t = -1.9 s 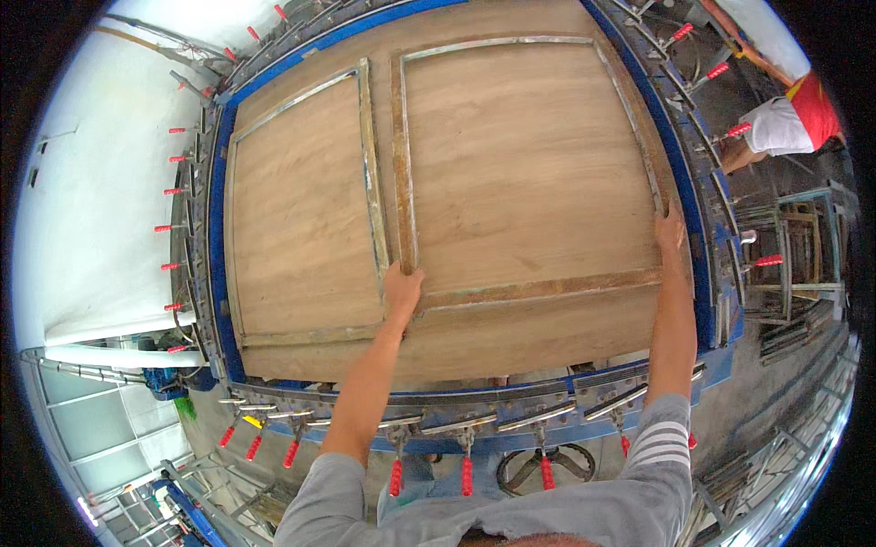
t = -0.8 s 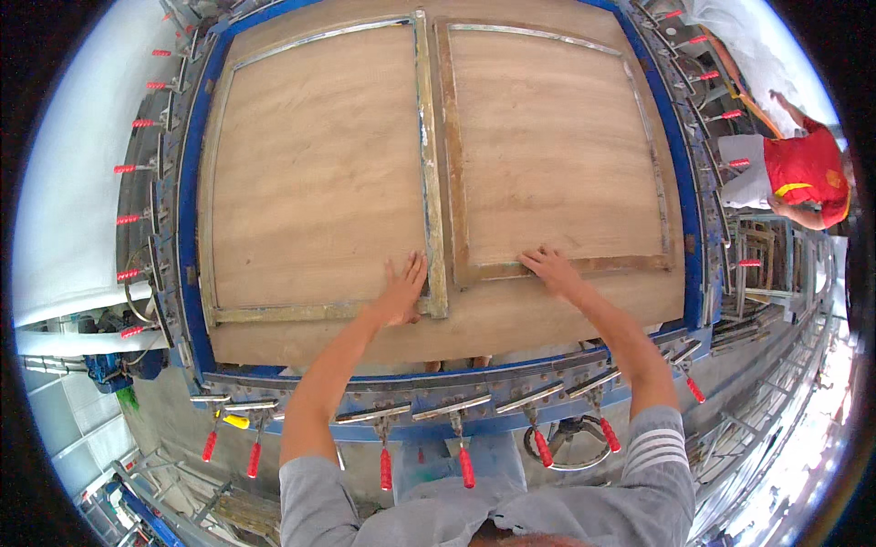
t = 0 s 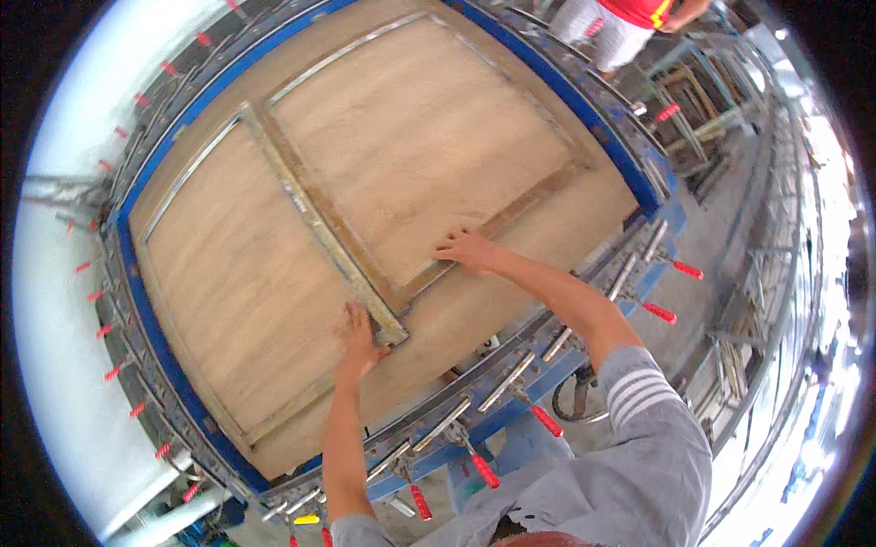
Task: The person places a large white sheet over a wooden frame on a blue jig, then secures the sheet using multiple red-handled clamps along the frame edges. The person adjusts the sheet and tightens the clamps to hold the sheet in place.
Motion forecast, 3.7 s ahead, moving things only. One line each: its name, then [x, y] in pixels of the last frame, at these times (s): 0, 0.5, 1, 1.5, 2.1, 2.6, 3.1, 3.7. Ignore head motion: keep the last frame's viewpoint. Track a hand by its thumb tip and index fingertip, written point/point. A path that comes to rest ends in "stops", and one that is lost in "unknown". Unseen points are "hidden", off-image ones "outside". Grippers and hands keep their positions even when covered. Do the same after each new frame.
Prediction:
brown rectangular metal frame: [418, 150] [402, 148] [423, 144] [425, 136] [418, 131] stops
yellowish rectangular metal frame: [253, 280] [247, 298] [257, 283] [238, 287] stops
left hand: [390, 352]/[360, 301] [384, 361]/[378, 325] [375, 362]/[377, 329] [369, 401]/[348, 372] [463, 532]/[461, 529] unknown
right hand: [462, 262]/[435, 255] [466, 265]/[442, 252] [464, 264]/[443, 252] [458, 260]/[440, 247] [430, 297]/[421, 270] outside [272, 533]/[270, 529] [209, 493]/[210, 486]

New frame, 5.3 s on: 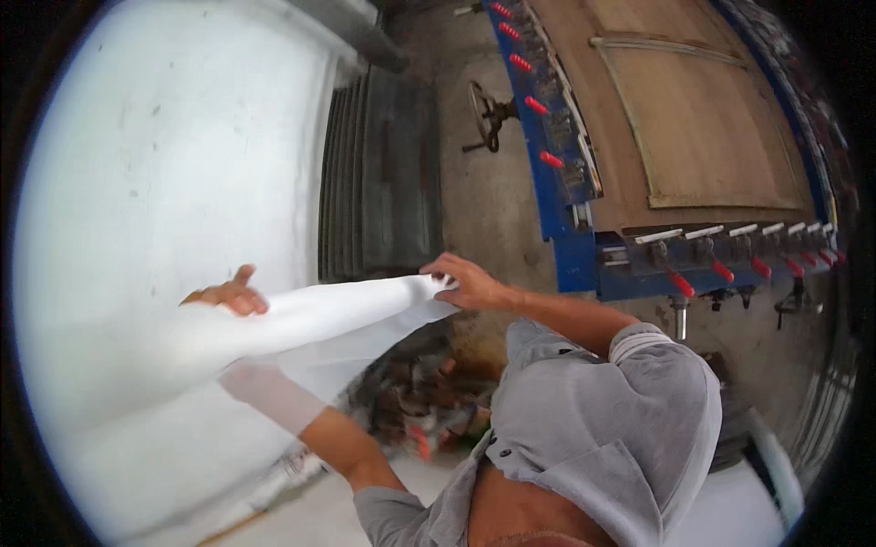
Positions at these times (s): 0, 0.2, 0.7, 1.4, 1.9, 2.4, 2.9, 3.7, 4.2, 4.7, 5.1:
roll of white mesh sheet: [294, 317] [266, 191] [346, 37] outside outside outside outside outside outside outside outside
left hand: [189, 321]/[207, 302] [200, 167]/[228, 152] [317, 29]/[331, 23] outside outside outside [367, 39]/[365, 53] outside outside outside outside
right hand: [440, 313]/[429, 293] [383, 244]/[378, 205] [394, 146]/[413, 124] [410, 24]/[433, 15] outside outside outside outside [413, 36]/[479, 27] [440, 56]/[497, 48] [451, 48]/outside

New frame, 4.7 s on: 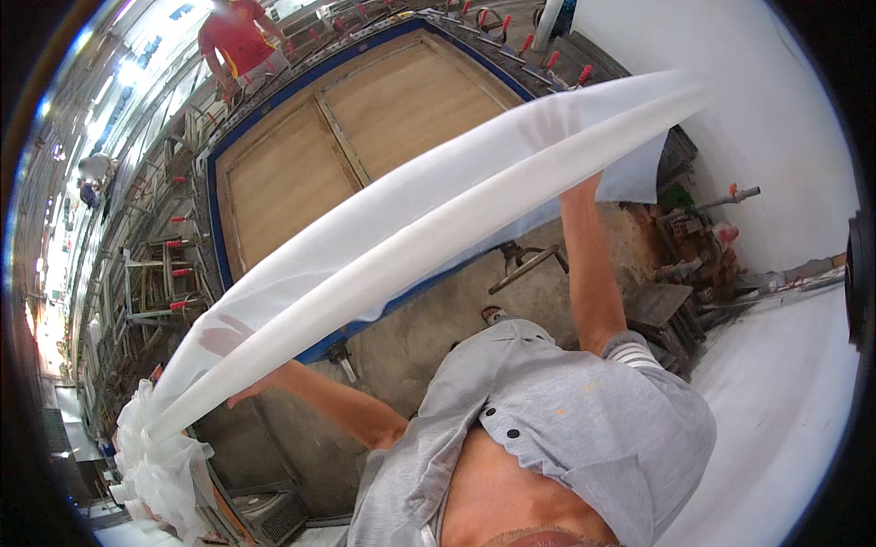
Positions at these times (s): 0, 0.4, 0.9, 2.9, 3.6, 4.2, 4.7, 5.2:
roll of white mesh sheet: [418, 239] [361, 166] [376, 181] [303, 114] [358, 138] [349, 163] [317, 206] [308, 212]
left hand: [240, 376]/[200, 361] [187, 376]/[175, 309] [203, 338]/[197, 292] [98, 164]/[101, 158] [239, 169]/[249, 169] [249, 172]/[263, 171] [245, 307]/[250, 317] [291, 256]/[295, 258]
right hand: [612, 137]/[579, 113] [626, 101]/[583, 61] [604, 108]/[562, 77] outside [392, 58]/[394, 62] [410, 87]/[402, 80] [347, 293]/[341, 282] [359, 295]/[355, 278]

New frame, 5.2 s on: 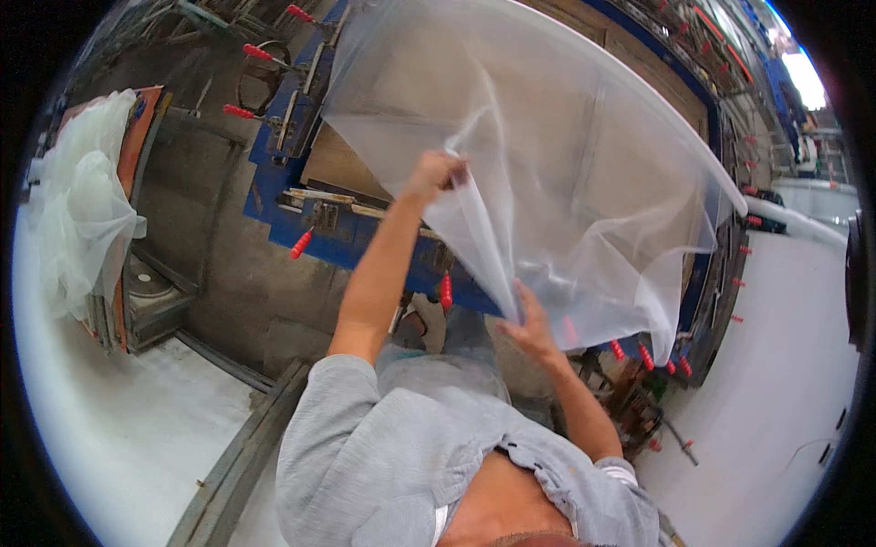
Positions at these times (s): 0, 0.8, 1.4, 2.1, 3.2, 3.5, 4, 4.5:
roll of white mesh sheet: [547, 171] [501, 134] [471, 114] [448, 145] [448, 170] [448, 165] [436, 154] [440, 168]

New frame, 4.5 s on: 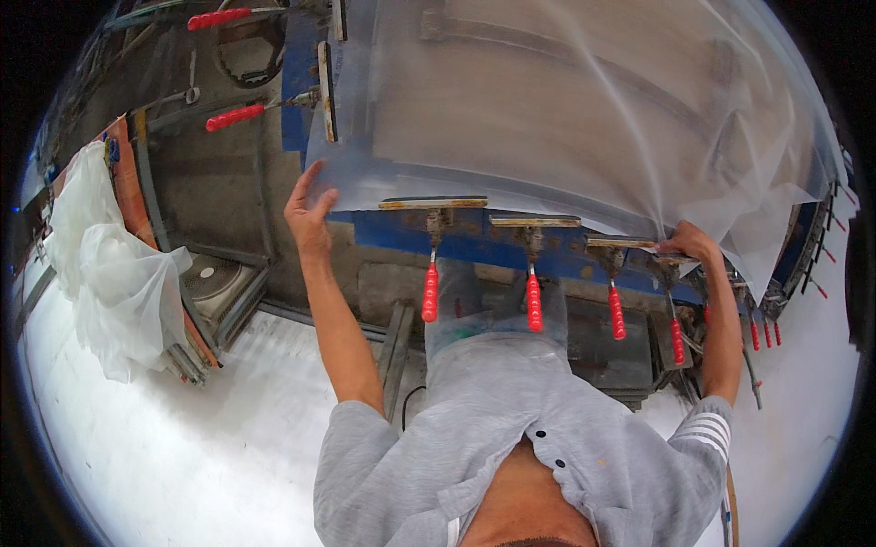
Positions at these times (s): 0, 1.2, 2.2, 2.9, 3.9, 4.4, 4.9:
roll of white mesh sheet: [582, 116] [585, 111] [626, 32] [645, 6] [676, 77] [667, 83] [668, 72]
red-handled clamp: [430, 293] [436, 277] [455, 285] stops
left hand: [334, 193]/[318, 165] [445, 272]/[434, 277] [735, 250]/[719, 242] [834, 184]/[832, 172] [803, 246]/[799, 245] [803, 235]/[801, 234] [788, 249]/[782, 239]
right hand: [661, 249]/[682, 251] [657, 245]/[676, 242] [685, 386]/[685, 379] [713, 359]/[709, 356] [805, 279]/[812, 273] [785, 275]/[778, 267] [792, 281]/[800, 276]

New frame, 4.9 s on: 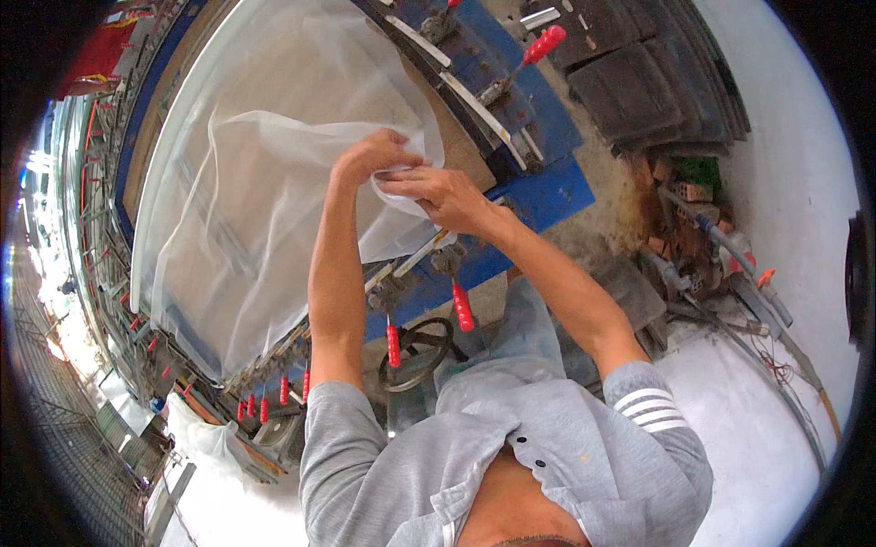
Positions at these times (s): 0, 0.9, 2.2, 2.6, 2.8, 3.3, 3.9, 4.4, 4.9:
roll of white mesh sheet: [274, 185] [314, 199] [316, 208] [305, 214] [291, 218] [298, 190] stops
red-handled clamp: [463, 308] [463, 308] [486, 288] [497, 267] [474, 285] [480, 292] stops
red-handled clamp: [285, 390] [285, 390] [285, 390] [285, 390] [285, 390] [285, 390] [335, 351] [340, 363] [340, 363]
red-handled clamp: [307, 386] [307, 386] [307, 386] [307, 386] [307, 386] [307, 386] [307, 386] [344, 351] [373, 344]
left hand: [414, 145]/[404, 148] [407, 218]/[398, 217] [533, 300]/[523, 304] [530, 286]/[525, 287] [530, 321]/[525, 317] [316, 348]/[325, 347] [318, 313]/[324, 313] [312, 312]/[320, 309] [308, 319]/[315, 314]
right hand: [417, 192]/[387, 181] [547, 146]/[548, 149] [567, 155]/[561, 158] [568, 147]/[564, 146] [567, 141]/[563, 141] [429, 345]/[435, 334] [345, 334]/[355, 330] [369, 329]/[385, 319] [381, 335]/[395, 328]

